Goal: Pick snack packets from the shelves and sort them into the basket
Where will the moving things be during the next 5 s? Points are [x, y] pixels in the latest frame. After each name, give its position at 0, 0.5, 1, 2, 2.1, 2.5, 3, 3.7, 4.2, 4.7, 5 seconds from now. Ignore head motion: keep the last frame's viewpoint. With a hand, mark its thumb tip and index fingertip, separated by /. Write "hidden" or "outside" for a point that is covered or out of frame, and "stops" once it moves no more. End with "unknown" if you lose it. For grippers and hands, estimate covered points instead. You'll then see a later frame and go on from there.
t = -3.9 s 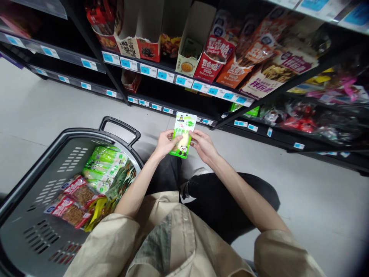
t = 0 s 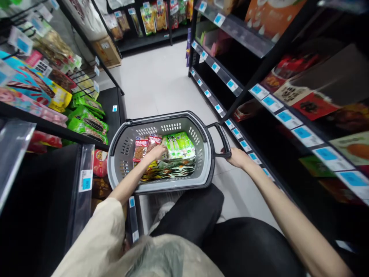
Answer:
left hand: [162, 154]/[167, 155] [166, 154]/[168, 157] [180, 140]/[176, 136] [194, 164]/[189, 159] [194, 163]/[188, 161] [189, 156]/[185, 151] [191, 159]/[187, 153] [189, 156]/[184, 160] stops

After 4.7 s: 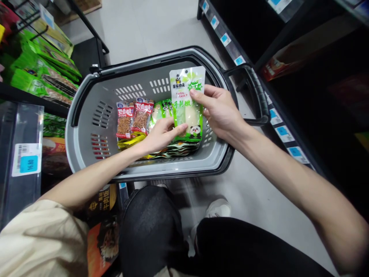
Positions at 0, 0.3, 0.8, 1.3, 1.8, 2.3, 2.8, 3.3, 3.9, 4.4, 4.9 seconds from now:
green and white panda snack packet: [187, 104] [187, 104] [188, 105] [188, 105] [187, 107] [187, 107] [178, 90] [174, 93] [175, 101] [181, 101] [181, 101]
left hand: [190, 125]/[182, 134] [190, 126]/[184, 134] [190, 126]/[183, 134] [190, 125]/[183, 134] [191, 124]/[184, 133] [190, 124]/[180, 134] [180, 111]/[175, 106] [179, 107]/[177, 107] [179, 110]/[179, 113] [184, 116]/[181, 113] [183, 116]/[178, 112]
right hand: [188, 88]/[188, 96] [187, 90]/[187, 94] [186, 91]/[187, 95] [186, 93]/[189, 96] [185, 94]/[186, 97] [184, 94]/[185, 95] [174, 107]/[180, 104] [176, 100]/[179, 104] [178, 107]/[183, 96] [180, 109]/[184, 95] [180, 110]/[184, 96]

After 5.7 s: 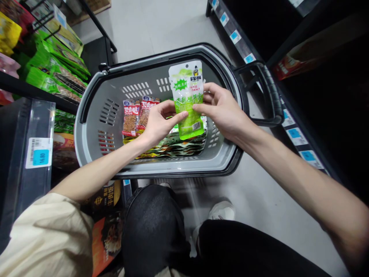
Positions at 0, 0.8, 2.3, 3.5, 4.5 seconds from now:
green and white panda snack packet: [188, 100] [190, 100] [190, 100] [192, 102] [183, 106]
left hand: [192, 114]/[185, 110] [194, 115]/[184, 112] [198, 127]/[190, 118] [200, 129]/[191, 119] [169, 90]/[195, 126]
right hand: [186, 108]/[192, 93] [185, 108]/[195, 95] [187, 107]/[195, 94] [188, 99]/[196, 94] [197, 86]/[197, 86]

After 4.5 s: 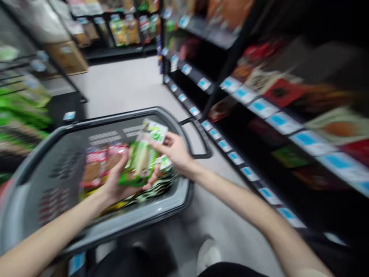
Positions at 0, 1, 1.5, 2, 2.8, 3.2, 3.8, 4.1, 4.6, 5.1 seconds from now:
green and white panda snack packet: [143, 154] hidden outside hidden hidden hidden hidden hidden hidden hidden
pale green snack packet with orange picture: hidden hidden hidden hidden hidden hidden [142, 169] [141, 168] [152, 170] [170, 164]

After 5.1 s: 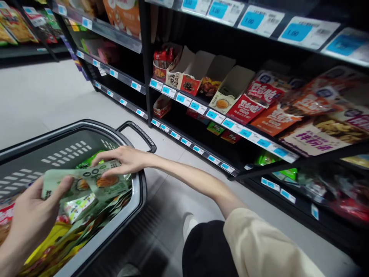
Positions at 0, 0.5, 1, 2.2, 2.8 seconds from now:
pale green snack packet with orange picture: [108, 180] [98, 139] [94, 141] [64, 197] [96, 151]
pale green snack packet with orange picture: hidden [59, 182] [41, 193] [28, 219] [36, 183]
right hand: [102, 179]/[91, 169] [102, 154]/[111, 136] [96, 152]/[105, 139] [47, 204]/[72, 193] [95, 154]/[109, 151]

